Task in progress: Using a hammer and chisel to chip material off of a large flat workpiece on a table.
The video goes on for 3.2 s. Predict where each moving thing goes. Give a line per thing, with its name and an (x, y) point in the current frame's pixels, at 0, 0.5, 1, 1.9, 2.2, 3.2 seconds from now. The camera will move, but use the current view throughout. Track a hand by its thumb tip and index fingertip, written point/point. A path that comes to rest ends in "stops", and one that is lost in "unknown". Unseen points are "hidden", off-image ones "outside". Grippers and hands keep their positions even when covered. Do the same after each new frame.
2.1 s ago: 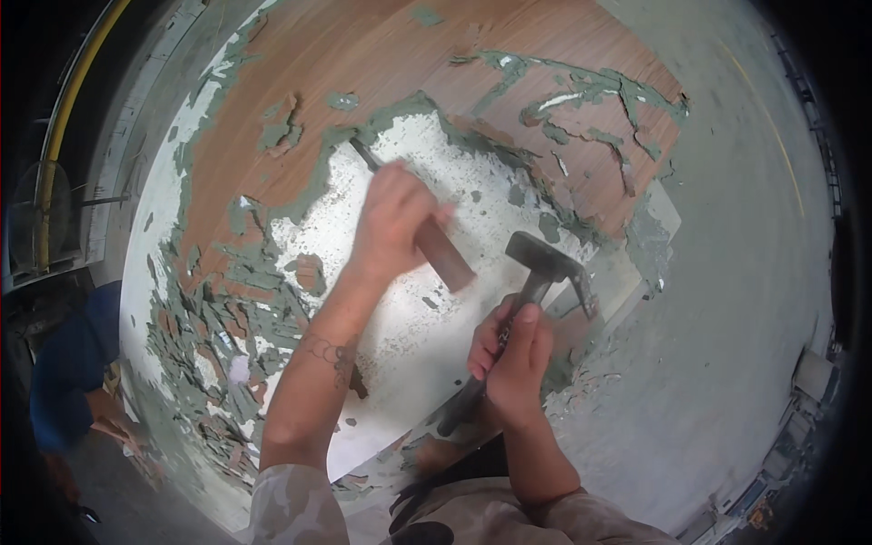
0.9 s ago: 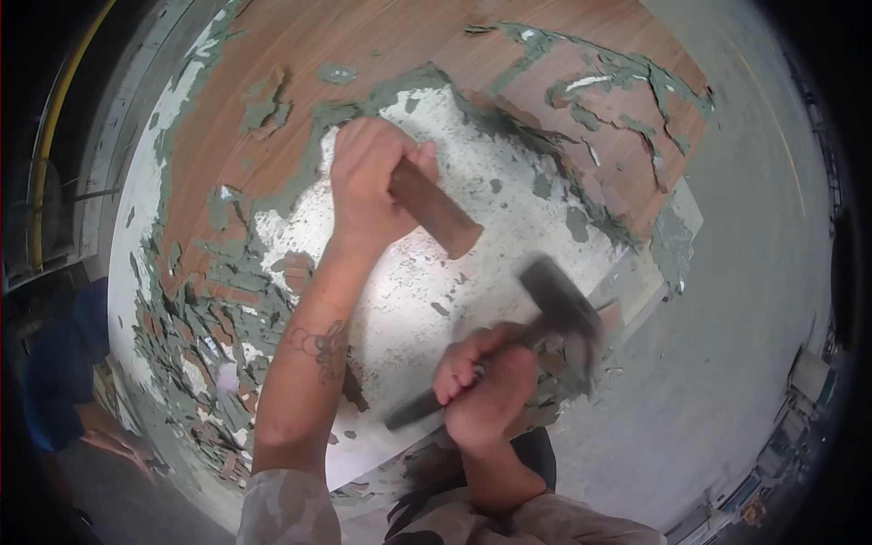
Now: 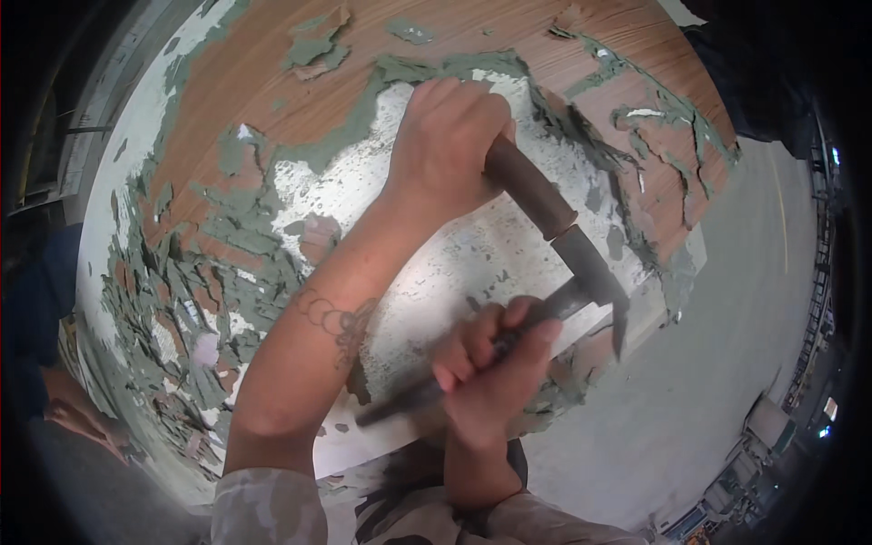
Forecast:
wooden-handled chisel: (504, 163) (502, 166) (497, 198) (496, 159) (493, 152) (296, 130)
claw hammer: (525, 327) (549, 348) (596, 358) (572, 346) (534, 325) (636, 414)
left hand: (512, 133)/(500, 135) (505, 125)/(493, 128) (518, 163)/(498, 173) (507, 124)/(488, 129) (506, 121)/(485, 126) (317, 143)/(293, 105)
right hand: (574, 332)/(520, 333) (578, 331)/(529, 330) (641, 341)/(595, 344) (573, 320)/(530, 328) (572, 318)/(531, 330) (655, 401)/(631, 408)

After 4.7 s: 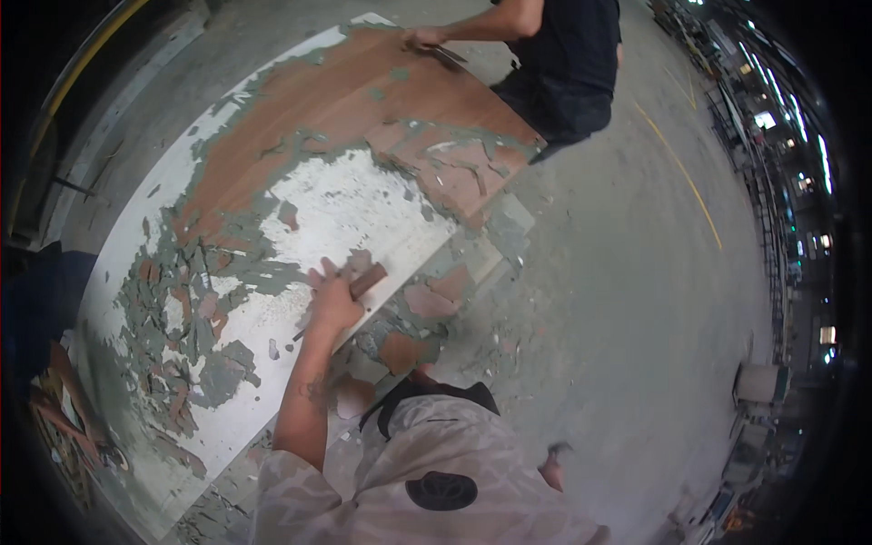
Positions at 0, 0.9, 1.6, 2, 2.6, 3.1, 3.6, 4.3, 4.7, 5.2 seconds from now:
wooden-handled chisel: (349, 296) (322, 353) (459, 283) (457, 309) (454, 294) (455, 288) (453, 284) (455, 289) (478, 419) (464, 366)
claw hammer: (555, 461) (515, 467) (524, 425) (491, 436) (491, 449) (486, 409) (459, 365) (462, 511) (471, 535) (530, 422)
left hand: (350, 299)/(349, 263) (333, 356)/(338, 336) (476, 299)/(472, 279) (472, 328)/(467, 306) (476, 308)/(469, 287) (479, 292)/(474, 279) (482, 285)/(468, 273) (468, 287)/(468, 279) (494, 422)/(487, 415) (473, 378)/(463, 367)
right hand: (541, 438)/(538, 450) (509, 460)/(508, 471) (519, 411)/(518, 424) (485, 426)/(482, 433) (487, 439)/(482, 449) (472, 398)/(475, 396) (460, 362)/(471, 353) (470, 491)/(459, 498) (482, 525)/(467, 531) (526, 421)/(522, 431)

